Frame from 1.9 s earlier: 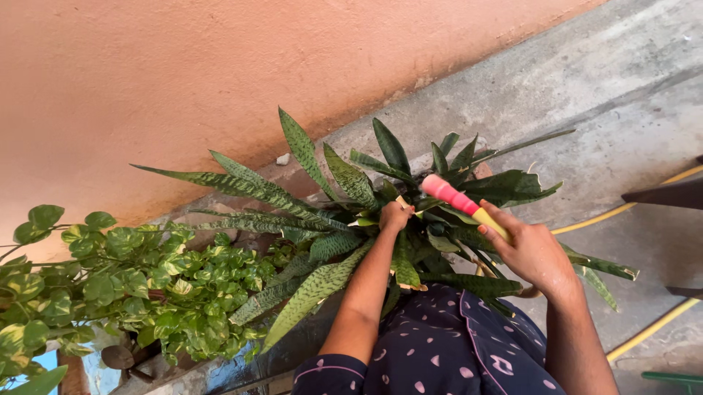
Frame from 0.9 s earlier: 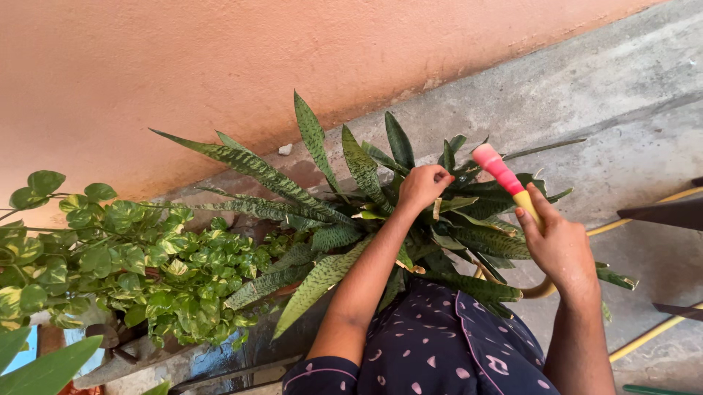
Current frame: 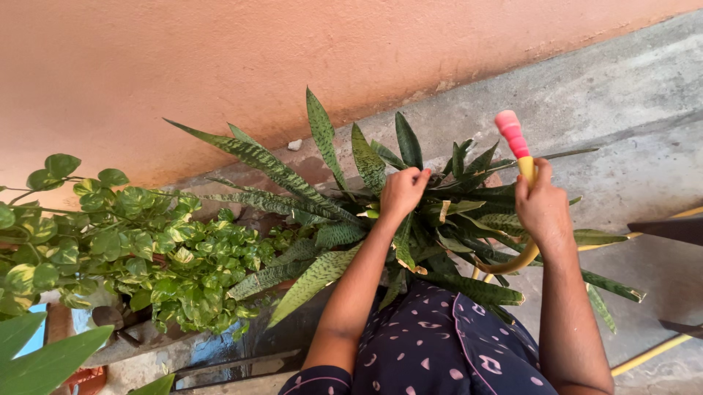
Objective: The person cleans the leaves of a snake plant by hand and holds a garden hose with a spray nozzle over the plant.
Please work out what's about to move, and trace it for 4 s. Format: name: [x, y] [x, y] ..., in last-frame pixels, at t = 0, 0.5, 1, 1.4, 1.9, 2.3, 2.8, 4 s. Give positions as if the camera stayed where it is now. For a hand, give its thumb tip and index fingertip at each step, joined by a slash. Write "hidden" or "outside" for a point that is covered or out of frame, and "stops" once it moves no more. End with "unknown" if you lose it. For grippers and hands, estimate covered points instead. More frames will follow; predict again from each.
yellow garden hose with pink spray nozzle: [521, 149] [445, 165] [430, 159] [413, 164] [435, 145] [439, 148] [494, 163] [593, 193]
left hand: [428, 173]/[420, 183] [411, 177]/[401, 160] [393, 177]/[372, 157] [379, 180]/[374, 152] [398, 185]/[388, 157] [401, 185]/[392, 161] [429, 183]/[422, 163] [541, 318]/[549, 298]
right hand: [521, 177]/[538, 159] [459, 190]/[464, 161] [443, 184]/[446, 155] [431, 189]/[430, 161] [444, 170]/[451, 143] [447, 172]/[454, 145] [505, 183]/[513, 160] [598, 211]/[615, 199]

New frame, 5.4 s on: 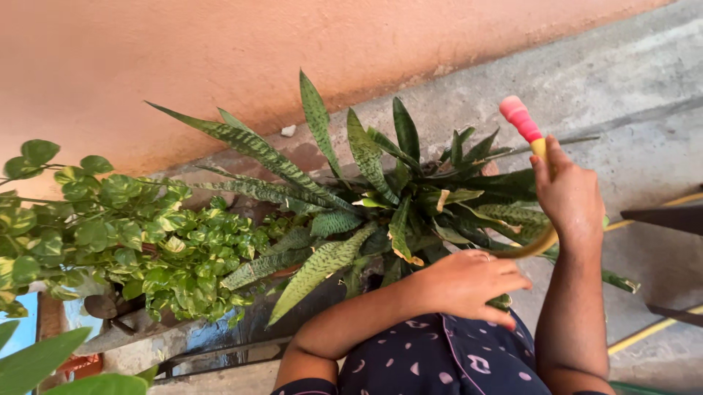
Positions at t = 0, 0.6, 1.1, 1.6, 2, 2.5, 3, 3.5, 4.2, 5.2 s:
yellow garden hose with pink spray nozzle: [533, 134] [553, 166] [485, 193] [511, 188] [538, 187] [465, 249] [481, 311] [429, 259] [407, 201] [435, 197]
left hand: [509, 324]/[524, 286] [468, 207]/[477, 191] [434, 169]/[430, 151] [460, 188]/[438, 178] [475, 253]/[457, 230] [406, 271]/[408, 255] [404, 266]/[401, 251] [401, 263]/[404, 247] [403, 237]/[401, 225] [391, 231]/[389, 219]
right hand: [533, 159]/[549, 137] [562, 192]/[577, 170] [502, 215]/[507, 188] [526, 223]/[532, 189] [543, 226]/[562, 205] [480, 282]/[494, 258] [496, 349]/[515, 324] [447, 295]/[458, 266] [435, 225]/[436, 196] [459, 230]/[462, 198]

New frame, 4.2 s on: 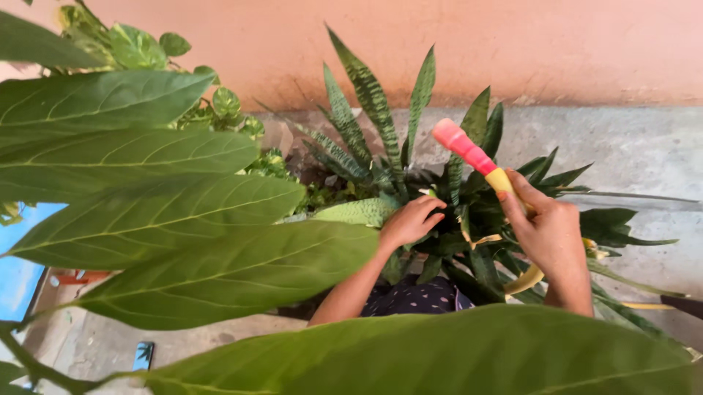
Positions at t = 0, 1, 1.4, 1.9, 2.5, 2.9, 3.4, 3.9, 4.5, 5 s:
yellow garden hose with pink spray nozzle: [485, 166] [504, 176] [491, 170] [462, 161] [469, 158] [452, 178] [500, 190] [503, 226] [507, 255] [486, 277]
left hand: [442, 217]/[442, 206] [434, 207]/[434, 196] [439, 202]/[438, 194] [419, 164]/[414, 155] [404, 172]/[406, 167] [408, 174]/[407, 166] [414, 181]/[416, 177] [422, 209]/[428, 207] [390, 277]/[399, 265] [432, 337]/[443, 334]
right hand: [505, 194]/[514, 169] [518, 212]/[528, 186] [503, 201]/[514, 177] [478, 184]/[479, 161] [486, 181]/[488, 158] [472, 197]/[471, 175] [511, 212]/[519, 193] [504, 244]/[516, 233] [502, 273]/[520, 262] [483, 297]/[496, 287]

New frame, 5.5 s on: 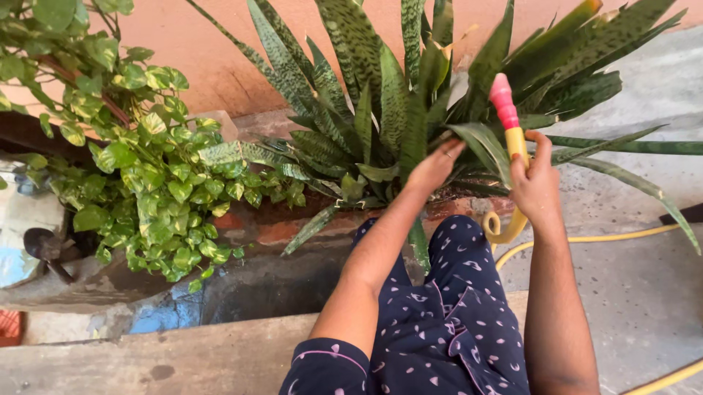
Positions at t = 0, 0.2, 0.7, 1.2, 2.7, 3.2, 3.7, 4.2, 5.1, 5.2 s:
yellow garden hose with pink spray nozzle: [511, 121] [498, 124] [498, 125] [520, 125] [509, 67] [433, 103] [433, 102] [427, 109] [445, 137] [451, 138]
left hand: [444, 166]/[454, 146] [435, 149]/[444, 127] [435, 149]/[445, 127] [443, 159]/[460, 143] [397, 188]/[396, 177] [400, 188]/[397, 174] stops
right hand: [517, 156]/[530, 135] [507, 157]/[517, 139] [504, 157]/[513, 141] [513, 163]/[528, 144] [518, 119]/[530, 87] [453, 131]/[456, 108] [453, 133]/[455, 111] [447, 136]/[451, 115] [463, 161]/[471, 141] [469, 163]/[478, 143]

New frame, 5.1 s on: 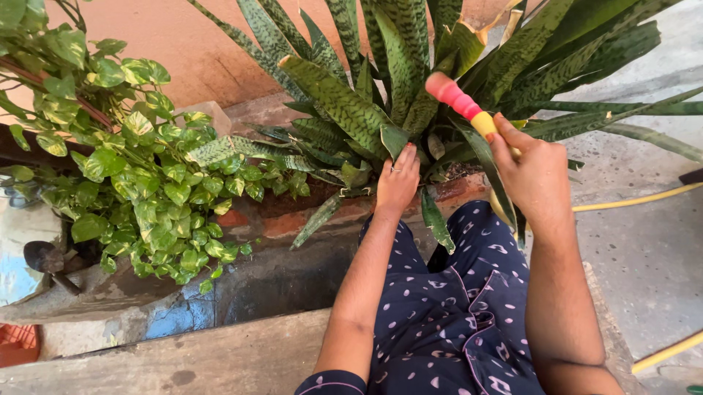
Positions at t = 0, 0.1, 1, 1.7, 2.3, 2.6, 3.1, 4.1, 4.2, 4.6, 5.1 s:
yellow garden hose with pink spray nozzle: [471, 111] [478, 111] [500, 104] [511, 103] [506, 98] [511, 102] [500, 114] [597, 119] [556, 121] [475, 163] [467, 160]
left hand: [415, 170]/[412, 158] [415, 169]/[413, 156] [416, 165]/[416, 151] [421, 171]/[421, 157] [456, 190]/[449, 179] [429, 186]/[422, 178] [431, 201]/[423, 193] [486, 233]/[494, 212] [496, 223]/[507, 198] [484, 182]/[485, 145] [484, 214]/[477, 176]
right hand: [492, 136]/[500, 113] [500, 137]/[507, 115] [517, 131]/[526, 112] [526, 132]/[535, 109] [520, 174]/[535, 130] [535, 169]/[541, 144] [510, 173]/[515, 154] [596, 189]/[611, 169] [553, 179]/[567, 161] [466, 188]/[470, 176] [454, 191]/[461, 178]

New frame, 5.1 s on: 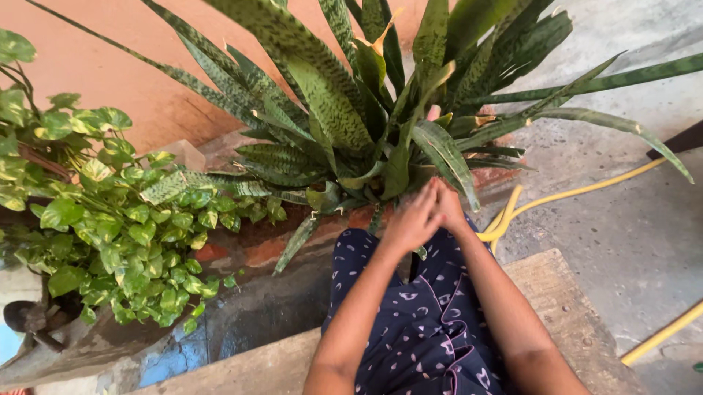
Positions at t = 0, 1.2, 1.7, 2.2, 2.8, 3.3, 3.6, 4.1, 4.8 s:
yellow garden hose with pink spray nozzle: [432, 165] [434, 153] [433, 155] [442, 154] [461, 123] [468, 117] [468, 115] [459, 126] [457, 137]
left hand: [444, 215]/[434, 179] [411, 130]/[414, 108] [415, 134]/[424, 111] [417, 142]/[431, 116] [412, 148]/[419, 127] [420, 154]/[424, 137] [435, 172]/[452, 156] [399, 174]/[380, 148] [406, 209]/[387, 193]
right hand: [424, 195]/[429, 183] [433, 199]/[444, 178] [435, 198]/[446, 177] [448, 194]/[456, 177] [473, 164]/[480, 147] [478, 166]/[485, 148] [476, 161]/[472, 166] [467, 165]/[473, 146] [452, 152]/[457, 134]

